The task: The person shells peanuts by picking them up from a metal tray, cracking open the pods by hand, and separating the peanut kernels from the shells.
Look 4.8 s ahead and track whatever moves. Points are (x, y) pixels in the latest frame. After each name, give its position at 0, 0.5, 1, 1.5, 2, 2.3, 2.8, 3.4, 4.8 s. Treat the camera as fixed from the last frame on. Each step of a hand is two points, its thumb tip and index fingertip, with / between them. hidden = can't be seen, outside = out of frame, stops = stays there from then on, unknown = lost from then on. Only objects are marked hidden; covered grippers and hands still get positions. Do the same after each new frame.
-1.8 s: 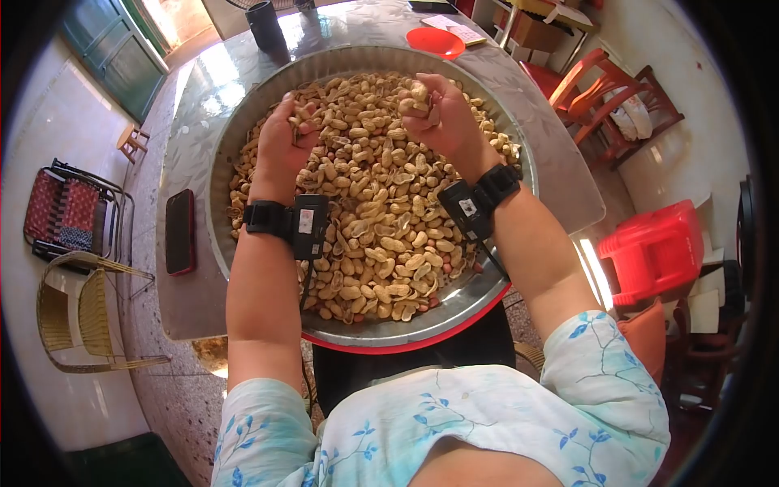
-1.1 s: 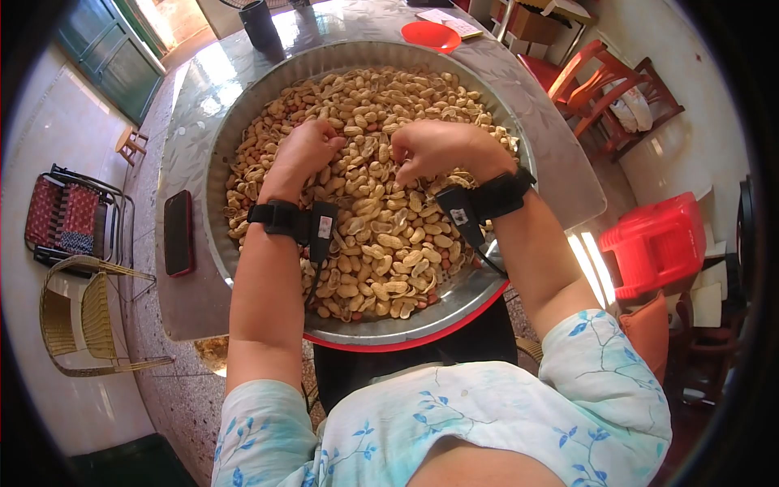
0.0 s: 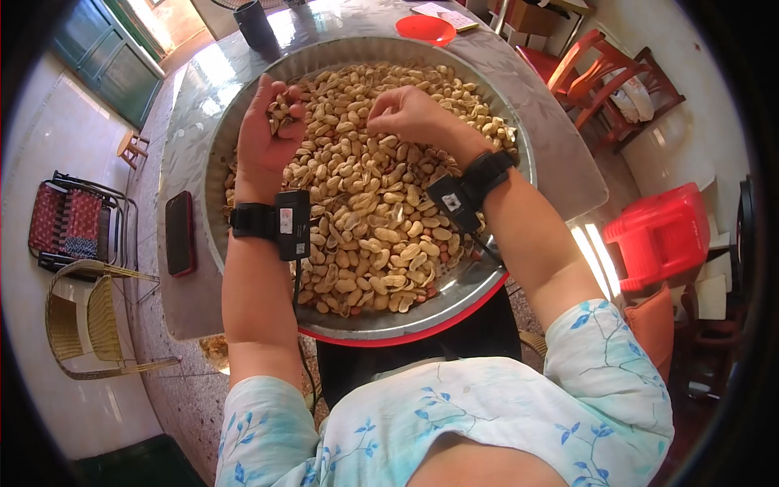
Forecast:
handful of peanut shells: (280, 112) (270, 114) (261, 117) (253, 119) (266, 122) (273, 124) (286, 127) (304, 123) hidden
handful of peanut shells: hidden hidden hidden hidden hidden hidden (393, 118) (375, 136) hidden
left hand: (273, 77)/(284, 81) (312, 155)/(300, 154) (297, 152)/(293, 149) (248, 94)/(248, 94) (287, 123)/(286, 108) (289, 118)/(286, 120) (291, 87)/(293, 95) (308, 87)/(310, 89) (349, 90)/(350, 93)
right hand: (373, 123)/(375, 119) (340, 170)/(345, 160) (388, 121)/(395, 119) (376, 143)/(376, 136) (358, 151)/(361, 143) (371, 124)/(380, 122) (373, 91)/(367, 93) (345, 106)/(340, 111) (354, 100)/(354, 106)

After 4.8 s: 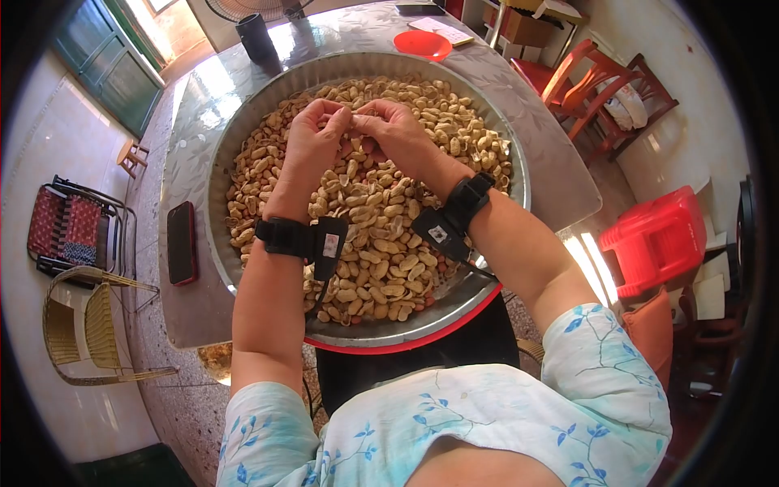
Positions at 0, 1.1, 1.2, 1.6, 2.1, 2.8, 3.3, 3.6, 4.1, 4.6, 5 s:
handful of peanut shells: hidden hidden hidden (325, 136) (333, 142) (257, 135) (198, 135) (106, 307) hidden hidden hidden
handful of peanut shells: hidden (375, 146) (370, 146) (373, 114) (386, 118) hidden hidden hidden hidden hidden hidden
left hand: (349, 106)/(351, 109) (357, 113)/(362, 112) (349, 110)/(356, 107) (322, 101)/(334, 98) (322, 104)/(340, 110) (340, 111)/(361, 110) (185, 117)/(196, 114) (92, 295)/(100, 290) (156, 352)/(166, 355) (137, 277)/(145, 265) (268, 336)/(257, 325)
right hand: (354, 115)/(354, 121) (367, 118)/(366, 122) (365, 118)/(363, 121) (358, 116)/(358, 110) (384, 94)/(365, 94) (328, 119)/(325, 109) (335, 161)/(339, 158) (335, 167)/(337, 162) (339, 164)/(338, 159) (338, 167)/(343, 164) (346, 165)/(348, 159)

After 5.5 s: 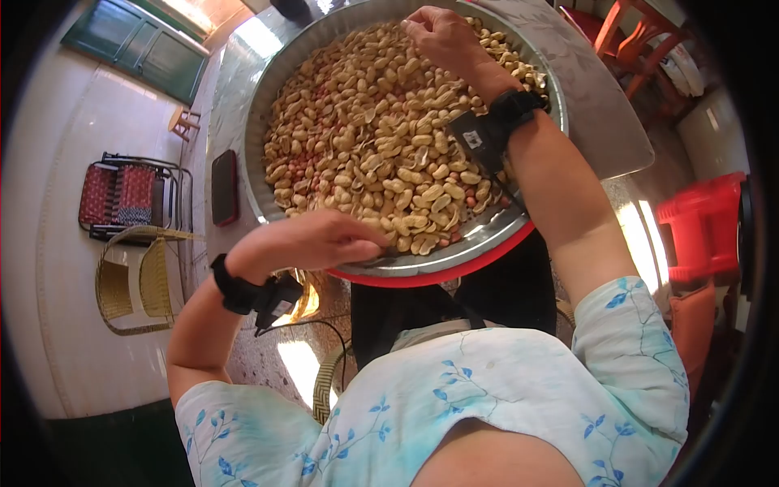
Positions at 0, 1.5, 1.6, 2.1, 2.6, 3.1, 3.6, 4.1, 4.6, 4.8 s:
left hand: (371, 244)/(380, 237) (373, 16)/(370, 21) (401, 11)/(399, 17) (374, 96)/(378, 76) (338, 78)/(337, 79) (320, 53)/(328, 54) (329, 51)/(338, 54) (359, 57)/(359, 60) (344, 59)/(352, 48) (336, 58)/(344, 46)
right hand: (404, 21)/(410, 19) (449, 30)/(458, 25) (446, 25)/(455, 22) (390, 72)/(387, 68) (433, 43)/(429, 39) (373, 68)/(369, 67) (355, 47)/(355, 52) (362, 49)/(363, 62) (351, 50)/(349, 66) (358, 45)/(353, 59)

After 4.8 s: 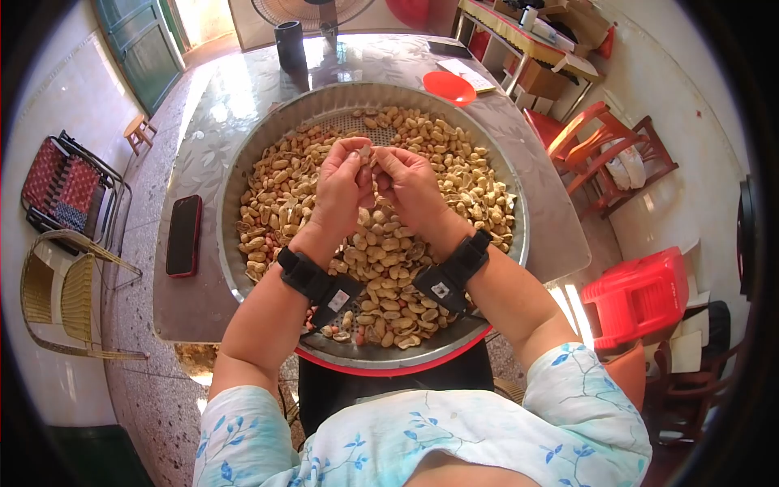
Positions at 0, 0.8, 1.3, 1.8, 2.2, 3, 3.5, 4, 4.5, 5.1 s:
handful of peanut shells: hidden (411, 168) hidden hidden hidden hidden hidden hidden hidden (394, 173)
peanut pod: hidden hidden hidden (366, 178) (367, 169) (370, 151) (373, 154) (371, 154) (368, 154) hidden
left hand: (357, 149)/(367, 140) (364, 170)/(353, 169) (362, 170)/(360, 165) (366, 173)/(365, 162) (364, 148)/(373, 149) (370, 158)/(361, 148) (368, 146)/(365, 147) (374, 154)/(390, 144) (362, 147)/(377, 138) (341, 139)/(344, 140)
right hand: (383, 145)/(373, 157) (410, 129)/(394, 145) (396, 155)/(397, 157) (386, 176)/(394, 175) (375, 152)/(369, 142) (387, 140)/(377, 158) (380, 148)/(369, 155) (380, 150)/(371, 158) (379, 149)/(368, 159) (388, 144)/(376, 161)

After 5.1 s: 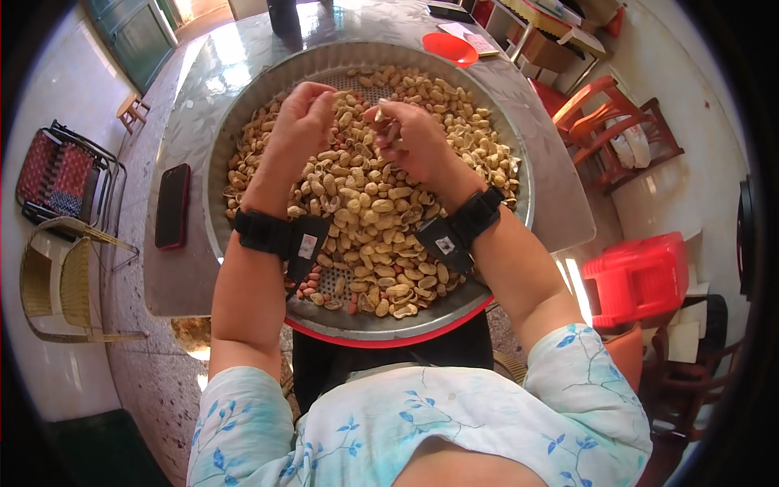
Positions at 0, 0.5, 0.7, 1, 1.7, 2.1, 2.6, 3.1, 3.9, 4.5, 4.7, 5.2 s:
handful of peanut shells: (388, 129) (409, 124) (405, 126) (401, 129) (389, 136) (408, 129) (394, 135) (396, 136) (392, 138) (389, 140) (386, 137) (380, 129)
peanut pod: hidden hidden hidden hidden hidden hidden hidden (354, 99) (371, 110) (367, 107) hidden hidden
left hand: (331, 94)/(335, 95) (320, 134)/(320, 128) (341, 134)/(343, 126) (328, 137)/(328, 132) (371, 106)/(370, 101) (363, 146)/(357, 139) (362, 140)/(361, 129) (348, 93)/(352, 95) (372, 105)/(384, 108) (354, 100)/(368, 88) (340, 97)/(350, 91) (360, 109)/(385, 110)
right hand: (383, 99)/(369, 116) (400, 91)/(391, 96) (390, 112)/(386, 112) (391, 154)/(392, 149) (390, 94)/(369, 115) (402, 90)/(390, 100) (395, 90)/(376, 110) (391, 92)/(378, 104) (379, 103)/(376, 115) (382, 97)/(377, 114) (376, 105)/(378, 119) (395, 94)/(378, 106)

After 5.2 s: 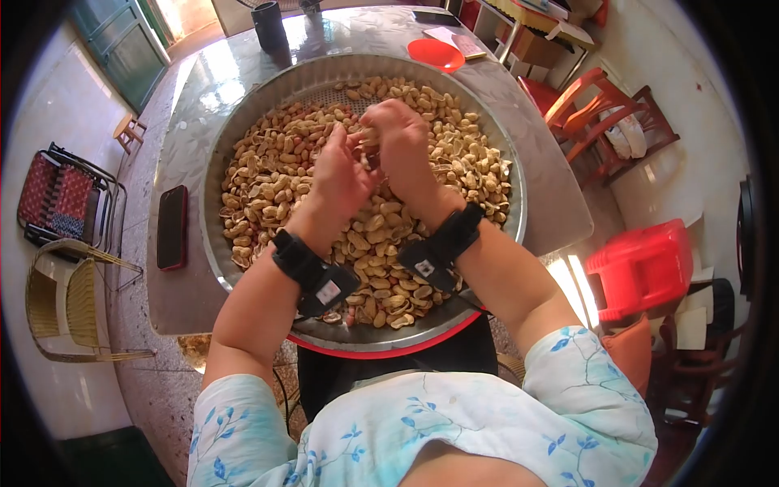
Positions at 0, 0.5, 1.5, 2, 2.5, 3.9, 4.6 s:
handful of peanut shells: (366, 144) (283, 158) (126, 211) (153, 343) hidden hidden hidden
left hand: (345, 125)/(370, 124) (338, 124)/(361, 116) (110, 189)/(115, 191) (133, 330)/(140, 332) (87, 303)/(94, 295) (369, 112)/(375, 118) (363, 114)/(377, 103)
right hand: (377, 108)/(362, 121) (327, 133)/(326, 117) (333, 207)/(325, 164) (333, 216)/(321, 186) (343, 241)/(316, 193) (371, 104)/(357, 123) (368, 107)/(359, 120)

